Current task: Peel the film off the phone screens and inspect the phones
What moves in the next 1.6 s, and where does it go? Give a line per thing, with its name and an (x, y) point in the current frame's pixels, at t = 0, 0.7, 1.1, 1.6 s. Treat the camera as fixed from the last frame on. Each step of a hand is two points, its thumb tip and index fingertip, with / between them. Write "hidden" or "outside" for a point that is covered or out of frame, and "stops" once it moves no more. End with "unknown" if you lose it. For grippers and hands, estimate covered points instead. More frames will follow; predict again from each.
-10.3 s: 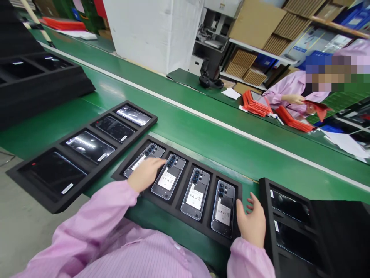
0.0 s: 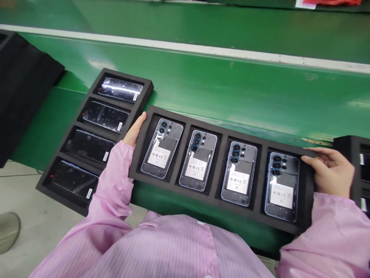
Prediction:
blue smartphone with exposed battery: (282, 186) (284, 188) (286, 189) (292, 193)
left hand: (146, 113)/(158, 118) (145, 118)/(156, 118) (143, 119)/(155, 117) (137, 119)/(150, 109)
right hand: (299, 156)/(309, 149) (299, 157)/(309, 149) (308, 160)/(314, 152) (326, 156)/(296, 147)

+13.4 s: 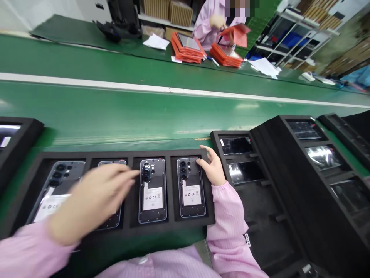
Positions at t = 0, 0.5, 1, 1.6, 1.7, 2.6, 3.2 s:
black foam tray with four slots: (131, 195) (135, 186) stops
blue smartphone with exposed battery: (191, 187) (191, 187) (188, 186) (150, 259) (149, 257) outside hidden
left hand: (128, 179)/(136, 169) (189, 164)/(184, 161) (181, 153)/(184, 147) (153, 174)/(165, 165) (154, 175)/(165, 167) (142, 175)/(157, 177) (127, 188)/(148, 188)
right hand: (197, 159)/(199, 146) (199, 156)/(195, 147) (200, 149)/(197, 143) (168, 221)/(178, 161) (166, 226)/(179, 161) unknown

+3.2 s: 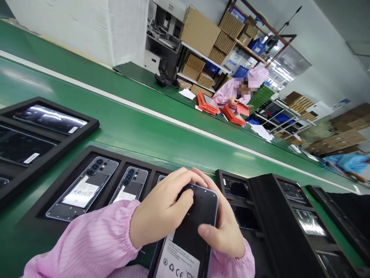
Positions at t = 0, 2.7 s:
right hand: (198, 226)/(195, 171) outside

